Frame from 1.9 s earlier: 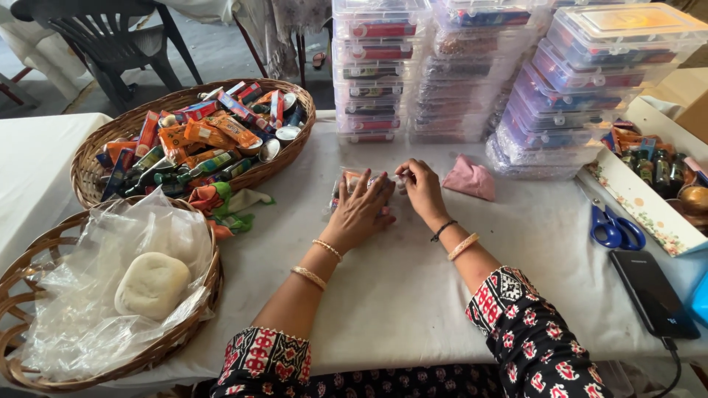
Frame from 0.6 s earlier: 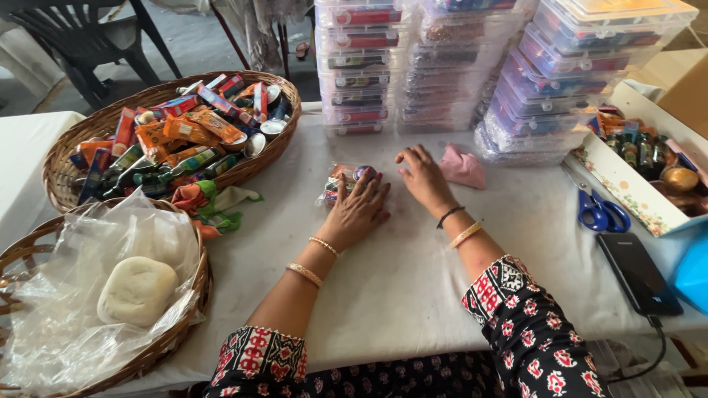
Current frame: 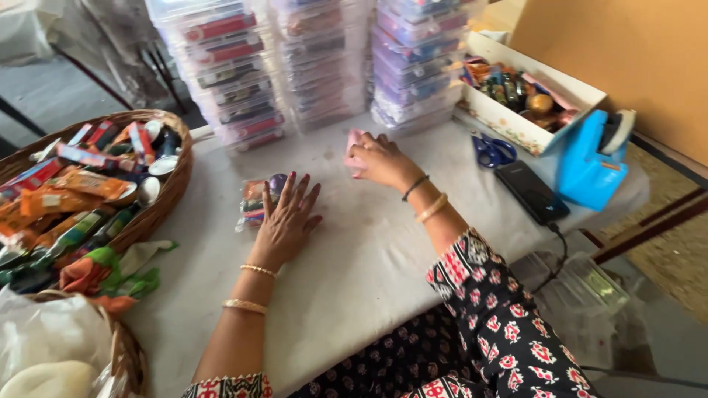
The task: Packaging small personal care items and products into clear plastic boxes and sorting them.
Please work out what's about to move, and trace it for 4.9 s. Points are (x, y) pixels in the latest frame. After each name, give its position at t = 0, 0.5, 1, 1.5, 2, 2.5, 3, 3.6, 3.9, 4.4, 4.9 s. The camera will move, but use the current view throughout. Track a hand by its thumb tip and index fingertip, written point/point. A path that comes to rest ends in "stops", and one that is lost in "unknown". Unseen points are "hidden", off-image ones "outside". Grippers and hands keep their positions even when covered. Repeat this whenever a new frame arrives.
clear plastic box with hinged lid: hidden hidden hidden hidden hidden hidden hidden (511, 301) (512, 310) (341, 211) (296, 190)
left hand: (319, 217)/(315, 183) (322, 218)/(323, 186) (320, 216)/(322, 184) (319, 214)/(319, 183) (313, 217)/(310, 186) (306, 228)/(301, 197) (305, 228)/(303, 199) (304, 228)/(302, 201) (307, 227)/(305, 203) (277, 209)/(294, 186) (275, 204)/(265, 181)
right hand: (356, 177)/(353, 157) (390, 257)/(387, 234) (396, 286)/(411, 284) (449, 300)/(442, 284) (452, 239)/(444, 226) (417, 247)/(408, 238) (454, 290)/(445, 283) (483, 290)/(475, 290) (490, 303)/(482, 316) (354, 162)/(345, 168) (352, 165)/(354, 153)

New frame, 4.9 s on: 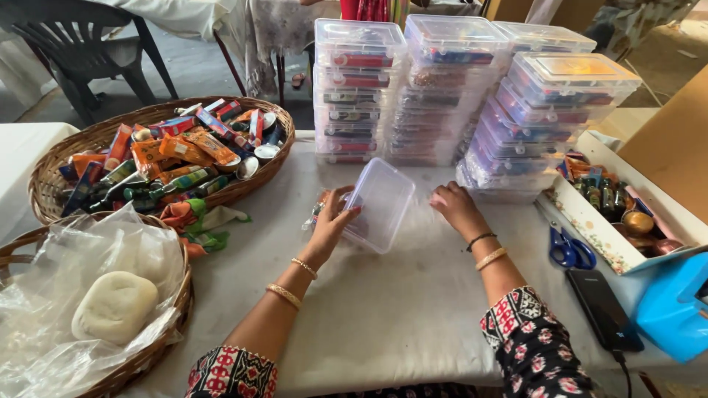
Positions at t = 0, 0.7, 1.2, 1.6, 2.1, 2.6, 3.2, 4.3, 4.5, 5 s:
pink cloth: (439, 202) (396, 207) (383, 208) (404, 192) (382, 212) (406, 200) (382, 198) (367, 247) (397, 190) (402, 176)
clear plastic box with hinged lid: (378, 206) (386, 222) (375, 202) (387, 196) (382, 193) (400, 186) (358, 194) (369, 223) (372, 218) (386, 243)
left hand: (358, 210)/(355, 189) (374, 219)/(374, 198) (353, 202)/(353, 181) (358, 200)/(361, 185) (394, 239)/(371, 186) (331, 189)/(329, 179) (336, 191)/(350, 191) (329, 191)/(340, 192) (341, 195)/(351, 194) (343, 197)/(358, 206)
right hand: (429, 204)/(433, 194) (391, 198)/(402, 162) (380, 208)/(388, 173) (436, 178)/(400, 171) (405, 196)/(378, 188) (437, 183)/(412, 169) (372, 213)/(393, 175) (364, 228)/(365, 226) (403, 189)/(402, 180) (395, 199)/(393, 175)

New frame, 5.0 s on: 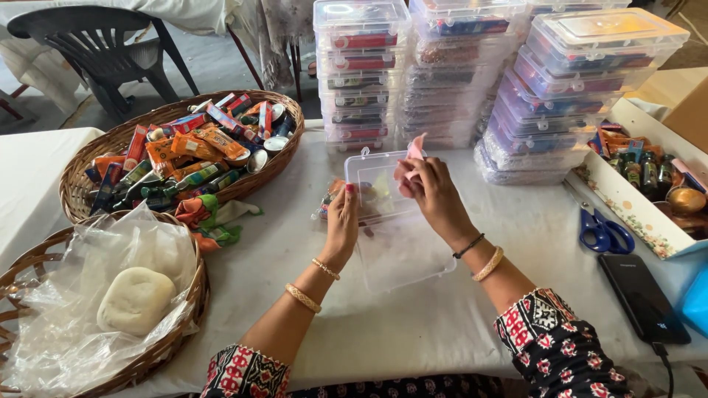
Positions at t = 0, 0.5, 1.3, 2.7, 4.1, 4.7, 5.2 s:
clear plastic pouch of toiletries: (352, 202) (352, 202) (352, 202) (398, 180) (353, 217) (359, 217) (366, 215)
pink cloth: (413, 163) (371, 215) (397, 208) (439, 180) stops
clear plastic box with hinged lid: (398, 232) (369, 197) (354, 191) (351, 212) (369, 213) stops
left hand: (351, 187)/(369, 195) (322, 176)/(345, 180) (290, 167)/(314, 168) (305, 170)/(307, 171) (353, 196)/(349, 192) (365, 209)/(360, 202) (371, 220)/(372, 206)
right hand: (405, 187)/(401, 162) (374, 233)/(364, 224) (397, 213)/(395, 215) (421, 156)/(423, 154) (386, 182)/(380, 175) (388, 193)/(390, 185) (389, 192)/(391, 181)

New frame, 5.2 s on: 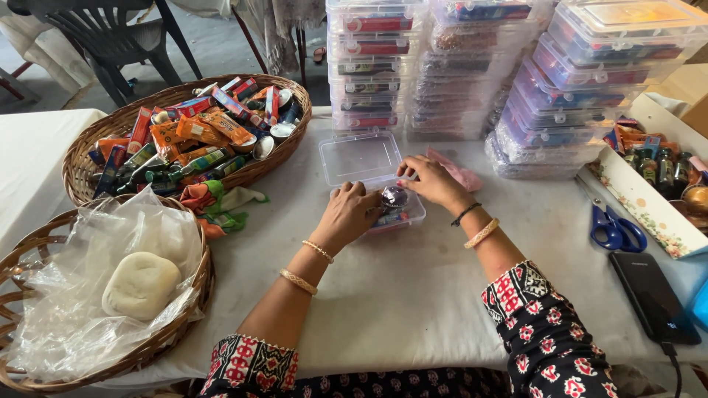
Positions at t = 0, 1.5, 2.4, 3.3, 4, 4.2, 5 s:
left hand: (380, 211)/(382, 197) (379, 214)/(377, 197) (379, 214)/(370, 199) (358, 183)/(347, 170) (324, 159)/(321, 148) (308, 157)/(325, 156) (358, 205)/(339, 180)
right hand: (399, 183)/(401, 172) (403, 203)/(396, 184) (401, 215)/(384, 185) (408, 220)/(400, 188) (420, 190)/(417, 177) (431, 162)/(429, 176) (413, 223)/(404, 184)

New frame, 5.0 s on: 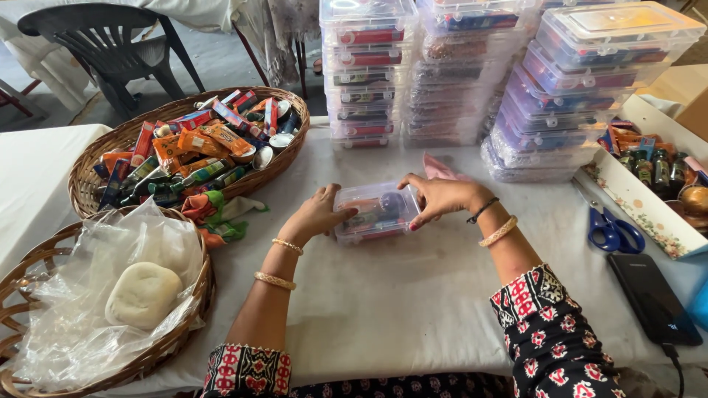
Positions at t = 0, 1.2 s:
clear plastic pouch of toiletries: (374, 214) (369, 185)
clear plastic box with hinged lid: (375, 212) (369, 183)
right hand: (411, 228)/(400, 190) (394, 206)/(398, 173)

